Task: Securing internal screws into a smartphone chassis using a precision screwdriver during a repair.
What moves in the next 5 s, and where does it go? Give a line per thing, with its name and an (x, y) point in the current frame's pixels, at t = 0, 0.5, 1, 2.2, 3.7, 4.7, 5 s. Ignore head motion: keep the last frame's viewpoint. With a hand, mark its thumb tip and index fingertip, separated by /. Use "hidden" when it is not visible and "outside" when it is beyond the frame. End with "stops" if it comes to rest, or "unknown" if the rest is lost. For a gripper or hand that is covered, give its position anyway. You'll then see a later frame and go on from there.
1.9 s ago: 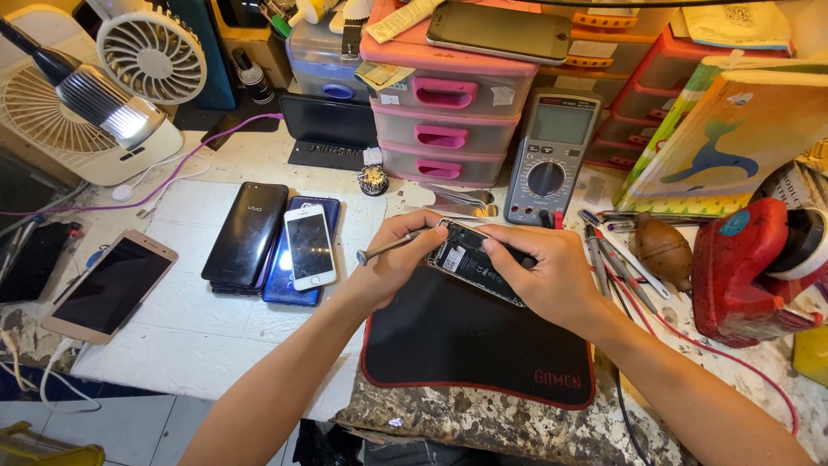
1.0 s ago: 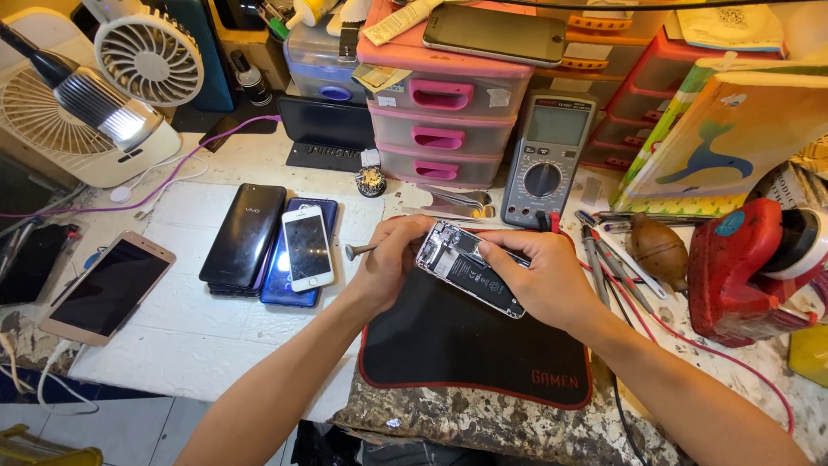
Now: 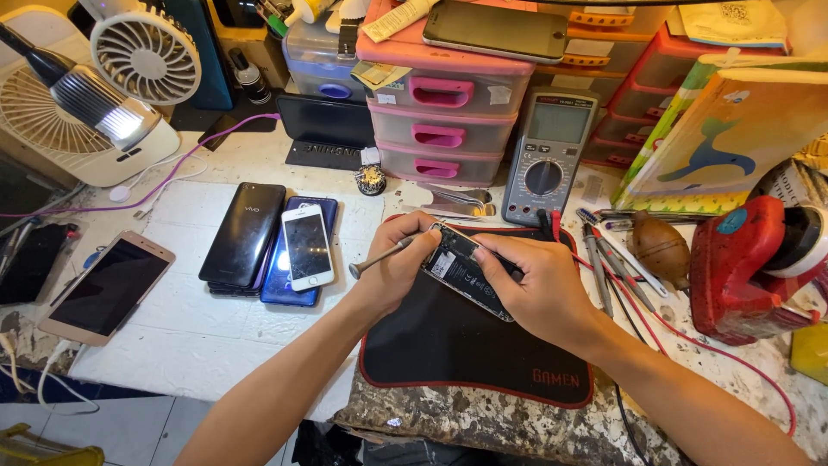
opened smartphone chassis: (471, 269) (471, 268) (470, 267) (444, 246) (441, 253) (443, 260) (444, 259)
silver precision screwdriver: (384, 255) (368, 251) (366, 253) (359, 233) (367, 237) (374, 246) (376, 247)
left hand: (441, 231)/(447, 247) (427, 215)/(441, 240) (423, 222)/(440, 237) (406, 194)/(424, 208) (422, 195)/(427, 219) (421, 203)/(431, 224) (420, 204)/(429, 222)
right hand: (480, 252)/(466, 240) (486, 243)/(458, 248) (484, 238)/(459, 246) (489, 251)/(466, 262) (475, 270)/(460, 268) (473, 278)/(460, 279) (474, 277)/(460, 277)

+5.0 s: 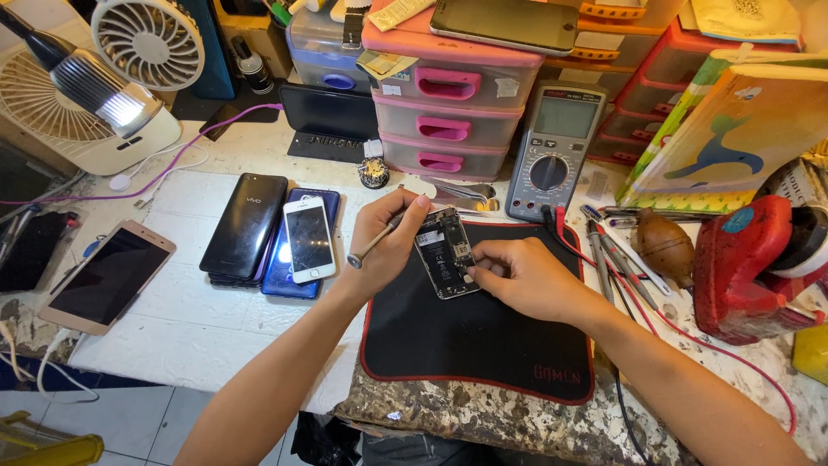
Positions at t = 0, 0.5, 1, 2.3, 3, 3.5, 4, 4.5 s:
opened smartphone chassis: (446, 252) (470, 262) (490, 289) (511, 309) stops
silver precision screwdriver: (379, 238) (404, 243) (390, 217) (411, 190) (406, 190) (409, 190) stops
left hand: (424, 195)/(433, 214) (449, 226)/(452, 236) (426, 211)/(440, 212) (422, 211)/(419, 215) (413, 210)/(410, 216) (415, 211)/(413, 216) (413, 211)/(410, 216) (419, 216)/(415, 221)
right hand: (477, 271)/(463, 270) (462, 289)/(469, 222) (487, 316)/(475, 262) (459, 260)/(457, 255) (467, 237)/(471, 233) (477, 224)/(473, 223) (442, 237)/(442, 235) (475, 225)/(475, 227)

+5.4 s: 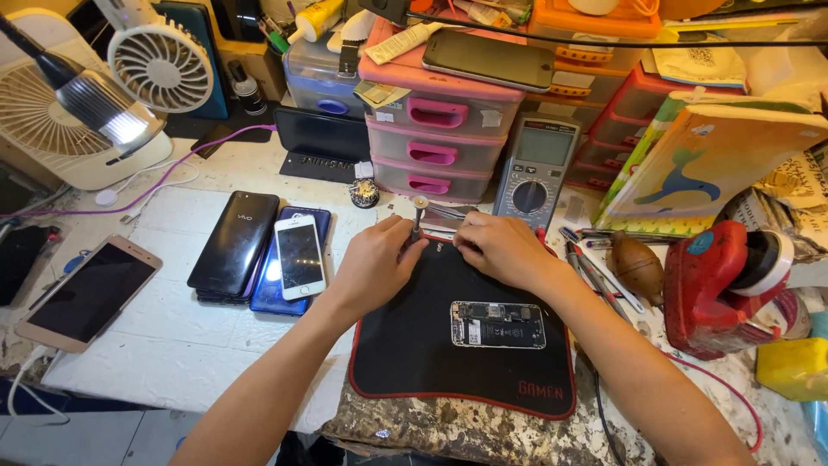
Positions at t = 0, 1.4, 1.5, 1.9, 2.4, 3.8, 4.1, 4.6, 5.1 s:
left hand: (421, 242)/(417, 245) (423, 244)/(418, 247) (423, 244)/(418, 248) (422, 245)/(419, 247) (423, 246)/(419, 247) (454, 331)/(446, 290) (447, 331)/(435, 297) (449, 326)/(438, 296) (448, 327)/(444, 292)
right hand: (463, 248)/(463, 249) (446, 251)/(444, 245) (446, 250)/(443, 245) (460, 252)/(456, 251) (470, 231)/(462, 230) (468, 291)/(469, 288) (464, 279)/(474, 280) (458, 280)/(466, 280) (457, 289)/(459, 281)

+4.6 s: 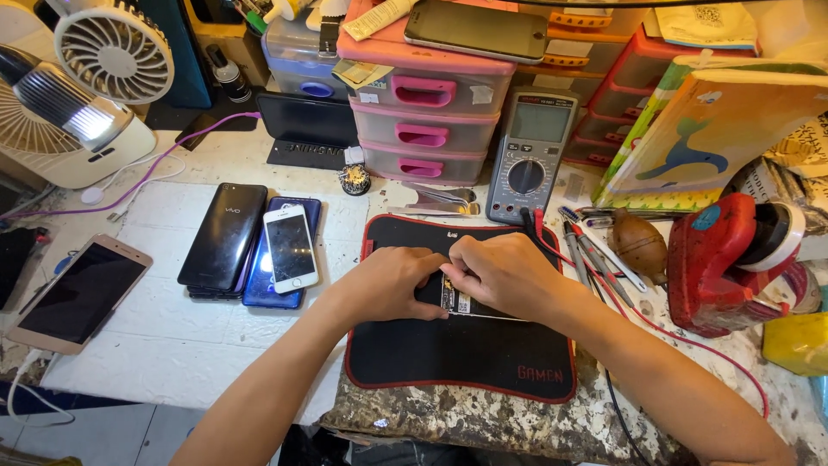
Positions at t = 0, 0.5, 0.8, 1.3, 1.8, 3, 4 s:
left hand: (443, 312)/(431, 282) (442, 313)/(437, 278) (444, 315)/(437, 282) (434, 274)/(433, 270) (437, 268)/(439, 265) (440, 285)/(444, 268) (393, 248)/(395, 249)
right hand: (450, 265)/(459, 265) (449, 274)/(452, 267) (440, 284)/(444, 262) (450, 266)/(437, 250) (451, 271)/(439, 243) (469, 272)/(447, 247) (468, 263)/(444, 236)

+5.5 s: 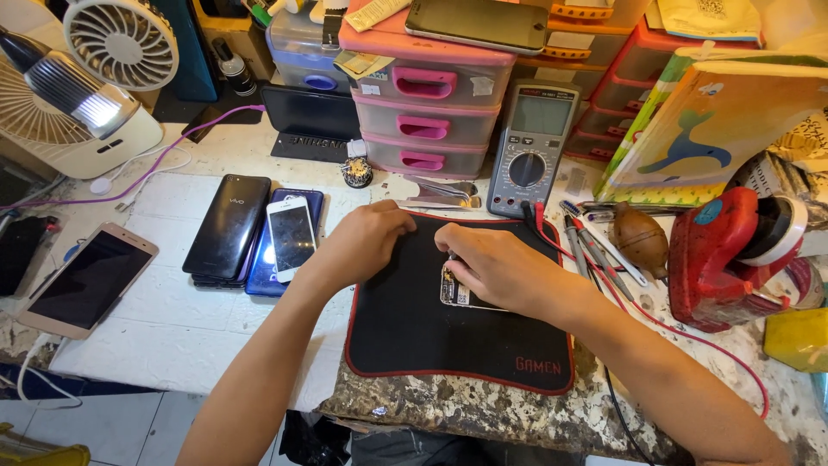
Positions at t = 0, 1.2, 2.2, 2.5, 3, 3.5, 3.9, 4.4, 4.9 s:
silver precision screwdriver: hidden hidden (452, 251) (460, 241) (460, 243) (462, 252) (447, 254) (430, 256) (413, 257)
left hand: (398, 226)/(408, 232) (437, 261)/(443, 260) (435, 263)/(439, 259) (405, 231)/(407, 229) (387, 228)/(392, 227) (386, 230)/(391, 233) (385, 229)/(391, 232) (431, 260)/(435, 242) (438, 275)/(442, 268)
right hand: (442, 262)/(440, 242) (441, 255)/(434, 226) (454, 246)/(439, 222) (465, 236)/(451, 212) (462, 237)/(449, 214) (460, 243)/(445, 223) (454, 247)/(440, 228) (451, 248)/(439, 229) (457, 244)/(444, 221)

